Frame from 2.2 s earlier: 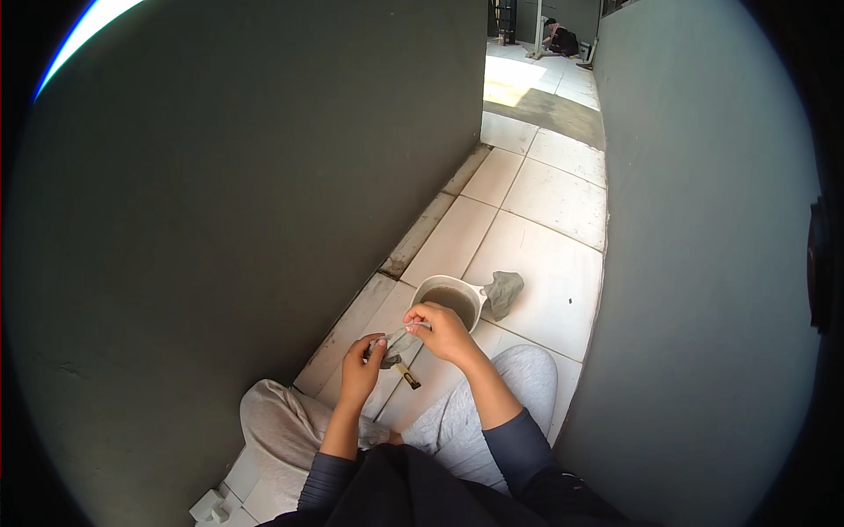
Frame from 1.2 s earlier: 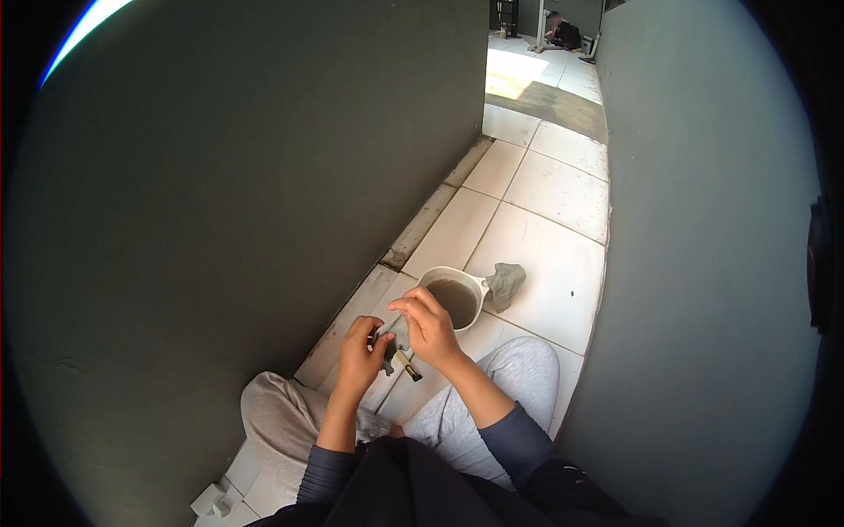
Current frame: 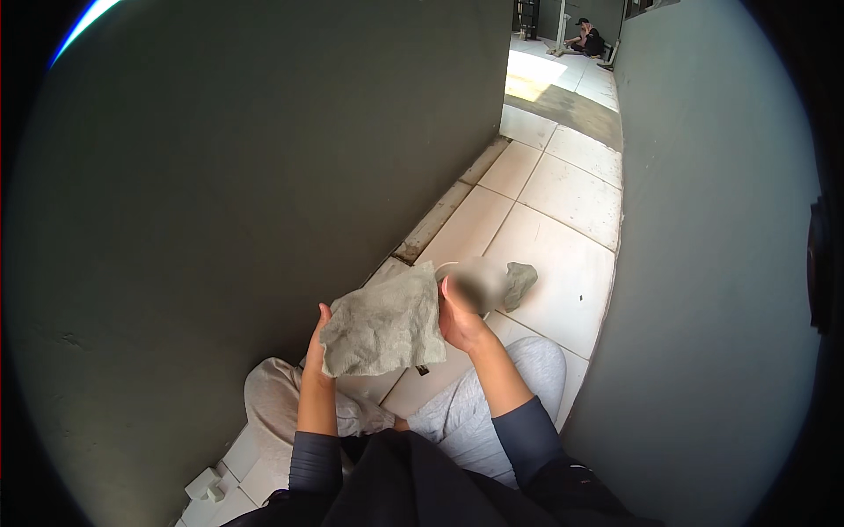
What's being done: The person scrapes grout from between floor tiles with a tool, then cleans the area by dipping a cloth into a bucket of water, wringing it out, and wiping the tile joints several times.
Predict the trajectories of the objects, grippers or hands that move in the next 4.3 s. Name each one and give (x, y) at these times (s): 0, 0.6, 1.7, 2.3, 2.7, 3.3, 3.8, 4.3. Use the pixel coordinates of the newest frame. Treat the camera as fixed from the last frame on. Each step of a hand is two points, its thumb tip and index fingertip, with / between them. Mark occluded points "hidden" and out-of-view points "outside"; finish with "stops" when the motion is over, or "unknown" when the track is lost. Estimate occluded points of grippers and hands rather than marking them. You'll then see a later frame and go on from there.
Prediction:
grey wiping cloth: (384, 324) (388, 320) (405, 297) (407, 302) (393, 314) (363, 343) (371, 335) (356, 350)
left hand: (318, 307)/(355, 305) (352, 330)/(353, 316) (357, 302)/(351, 284) (351, 292)/(353, 294) (352, 304)/(350, 307) (358, 335)/(355, 332) (354, 341)/(356, 326) (345, 341)/(347, 325)
right hand: (438, 283)/(421, 284) (428, 307)/(421, 306) (448, 284)/(452, 283) (454, 274)/(456, 266) (423, 300)/(430, 289) (363, 358)/(364, 348) (380, 336)/(384, 318) (362, 361)/(360, 354)

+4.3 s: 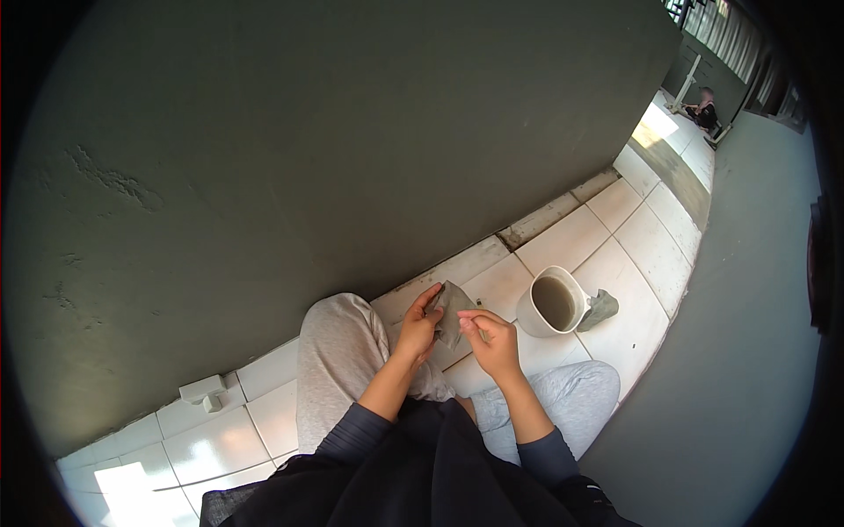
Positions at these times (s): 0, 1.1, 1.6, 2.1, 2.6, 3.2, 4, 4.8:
grey wiping cloth: (452, 314) (451, 250) (366, 296) (343, 323) (368, 323) (382, 318) (425, 291) (457, 272)
left hand: (443, 300)/(446, 285) (312, 249)/(321, 211) (319, 259)/(324, 215) (334, 261)/(334, 234) (418, 338)/(422, 324) (432, 345)/(434, 333) (453, 349)/(456, 337) unknown
right hand: (460, 327)/(458, 320) (461, 247)/(464, 236) (369, 310)/(368, 299) (350, 341)/(345, 333) (381, 337)/(363, 325) (395, 324)/(377, 318) (437, 298)/(418, 293) (468, 276)/(453, 270)

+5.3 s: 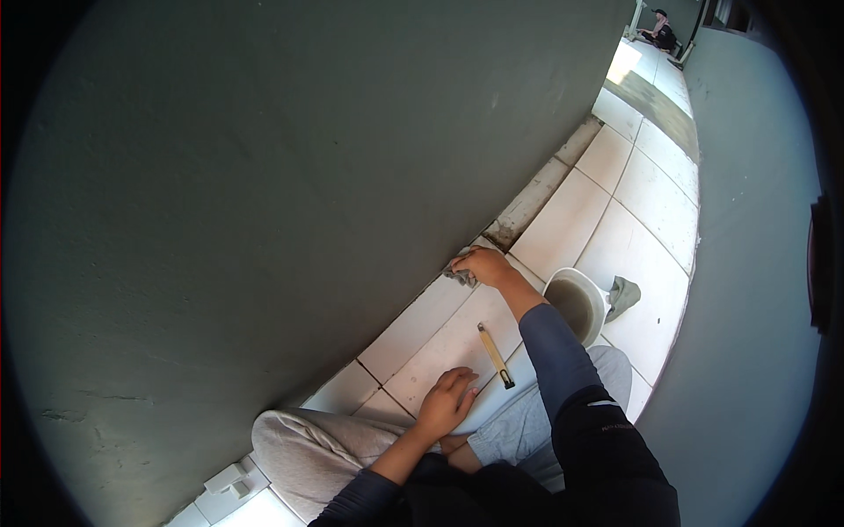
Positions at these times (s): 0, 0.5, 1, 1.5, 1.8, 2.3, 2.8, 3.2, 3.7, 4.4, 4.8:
grey wiping cloth: (462, 271) (471, 257) (486, 244) (519, 231) (561, 303) (554, 295) (554, 291) (552, 289) (559, 293) (550, 294) (549, 295)
right hand: (469, 271)/(454, 271) (475, 257)/(466, 256) (483, 245)/(479, 243) (529, 230)/(531, 222) (564, 297)/(567, 287) (539, 319)/(541, 302) (543, 308)/(542, 303) (549, 301)/(546, 295) (543, 312)/(541, 313) stops

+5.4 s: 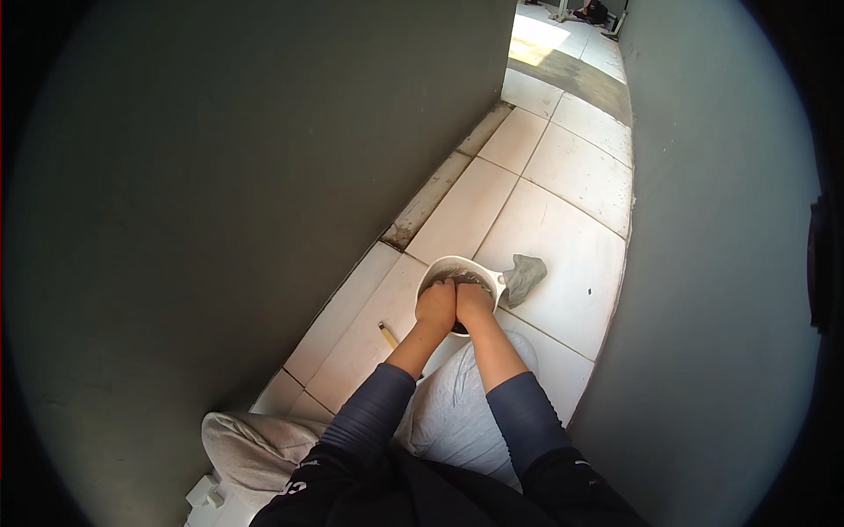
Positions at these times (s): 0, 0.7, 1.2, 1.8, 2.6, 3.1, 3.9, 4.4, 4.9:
grey wiping cloth: (460, 278) (467, 291) (462, 291) (452, 286) (463, 287) (406, 311) (316, 347) (305, 359) (323, 347)
left hand: (448, 293)/(445, 289) (448, 294)/(447, 291) (446, 288)/(446, 264) (446, 291)/(446, 271) (451, 295)/(454, 294) (412, 288)/(422, 263) (308, 353)/(305, 339) (289, 344)/(288, 340) (279, 350)/(274, 338)
right hand: (459, 295)/(458, 299) (460, 274)/(458, 273) (454, 269)/(454, 272) (449, 250)/(449, 272) (476, 243)/(474, 273) (477, 243)/(477, 270) (318, 335)/(314, 326) (313, 351)/(308, 337) (327, 343)/(328, 336)

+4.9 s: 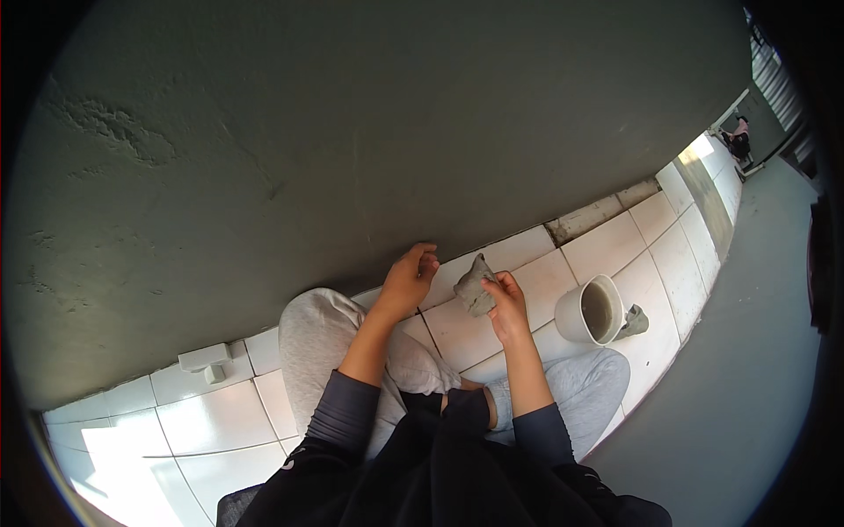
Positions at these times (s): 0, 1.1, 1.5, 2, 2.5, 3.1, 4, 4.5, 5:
grey wiping cloth: (475, 286) hidden hidden (460, 274) (482, 267) (514, 251) (549, 236) (620, 271) (591, 302)
left hand: (437, 264)/(435, 250) (440, 267)/(440, 252) (445, 279)/(446, 266) (469, 309)/(470, 298) (481, 334)/(484, 325) (484, 336)/(484, 327) (480, 332)/(480, 323) (477, 329)/(480, 318) (584, 314)/(591, 306)
right hand: (483, 284)/(486, 279) (413, 297)/(408, 284) (433, 290)/(426, 279) (474, 279)/(454, 272) (493, 271)/(476, 264) (524, 253)/(511, 246) (558, 234)/(554, 228) (623, 273)/(624, 261) (592, 309)/(592, 298)

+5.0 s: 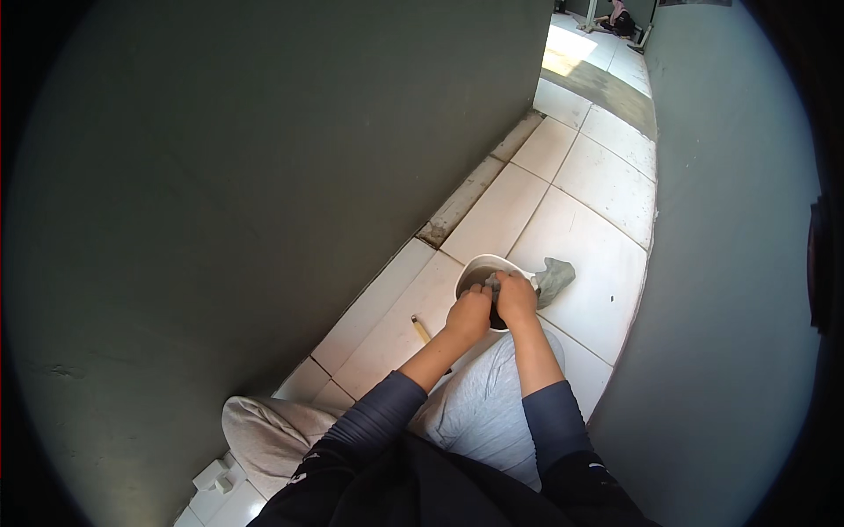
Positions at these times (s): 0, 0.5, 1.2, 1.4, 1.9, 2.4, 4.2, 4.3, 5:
grey wiping cloth: (492, 285) (490, 284) (488, 284) (488, 284) (491, 280) (485, 283) (505, 240) (505, 241) (490, 275)
left hand: (486, 303)/(490, 291) (482, 297)/(478, 301) (480, 294)/(477, 297) (478, 285)/(484, 275) (479, 276)/(487, 269) (478, 299)/(477, 299) (506, 245)/(507, 236) (506, 246)/(507, 237) (473, 270)/(474, 250)
right hand: (502, 289)/(497, 278) (490, 303)/(490, 297) (487, 302)/(486, 295) (486, 295)/(484, 285) (485, 288)/(489, 281) (489, 291)/(488, 281) (498, 252)/(489, 271) (498, 252)/(488, 271) (494, 257)/(489, 258)

